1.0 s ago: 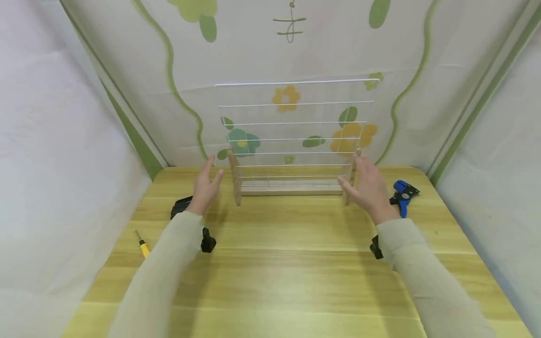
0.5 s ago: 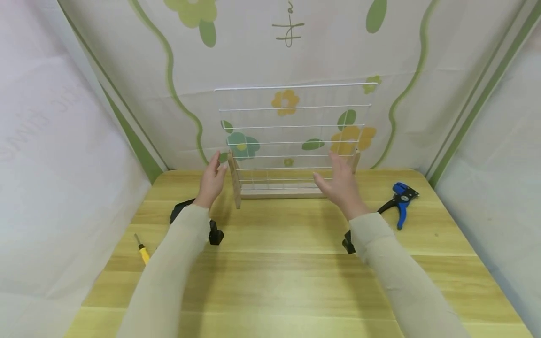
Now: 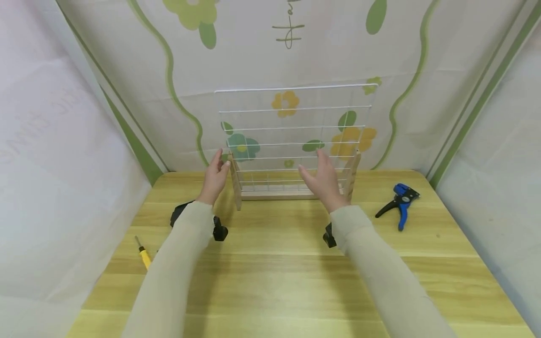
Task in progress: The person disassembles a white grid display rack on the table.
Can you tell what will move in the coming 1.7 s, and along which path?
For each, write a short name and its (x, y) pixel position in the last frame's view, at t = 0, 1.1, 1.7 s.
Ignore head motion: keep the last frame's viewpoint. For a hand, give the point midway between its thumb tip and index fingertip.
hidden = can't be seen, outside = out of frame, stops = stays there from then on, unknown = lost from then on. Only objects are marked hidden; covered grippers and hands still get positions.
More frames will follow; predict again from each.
right hand: (308, 156) (294, 148) (291, 148)

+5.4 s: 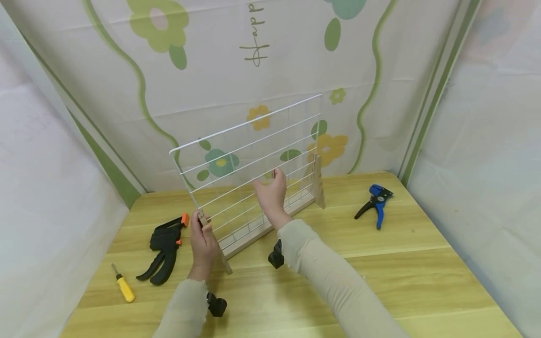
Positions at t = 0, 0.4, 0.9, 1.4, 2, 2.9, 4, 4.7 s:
white wire grid panel: (260, 176) (260, 175) (260, 175) (260, 175) (259, 175) (258, 167) (257, 164) (256, 160)
right hand: (261, 174) (261, 174) (262, 174) (262, 174) (262, 173) (261, 167) (261, 161) (260, 158)

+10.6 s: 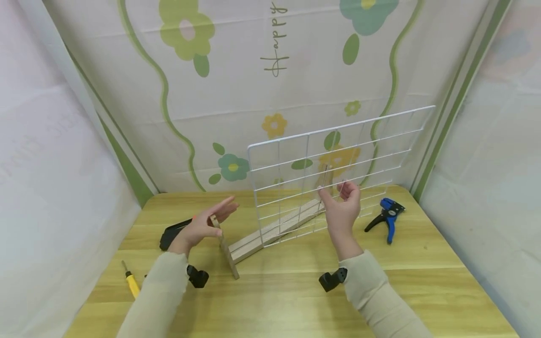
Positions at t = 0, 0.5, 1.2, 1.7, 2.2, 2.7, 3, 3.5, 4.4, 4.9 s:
white wire grid panel: (338, 182) (343, 197) (343, 203) (342, 203) (341, 203) (339, 202) (336, 200) (332, 196) (323, 196) (322, 197)
wooden rack stand: (280, 227) (280, 227) (278, 228) (278, 228) (274, 225) (269, 224) (268, 224) (263, 224) (252, 226) (247, 227)
left hand: (227, 216) (232, 230) (219, 237) (216, 238) (217, 240) (214, 247) (214, 249) (211, 255) (209, 267) (211, 269)
right hand: (332, 186) (336, 199) (337, 205) (334, 207) (334, 207) (332, 206) (331, 203) (329, 199) (322, 193) (320, 191)

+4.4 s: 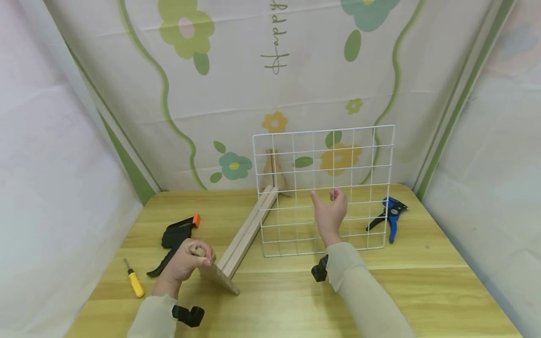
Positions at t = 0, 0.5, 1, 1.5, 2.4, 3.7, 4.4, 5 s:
white wire grid panel: (324, 194) (322, 196) (319, 199) (318, 205) (313, 222) (316, 231) (312, 232) (311, 234)
wooden rack stand: (252, 224) (247, 226) (242, 224) (242, 224) (236, 225) stops
left hand: (208, 265) (211, 268) (213, 268) (214, 265) (221, 265) stops
right hand: (322, 191) (321, 190) (318, 193) (316, 199) (312, 216) (311, 224) stops

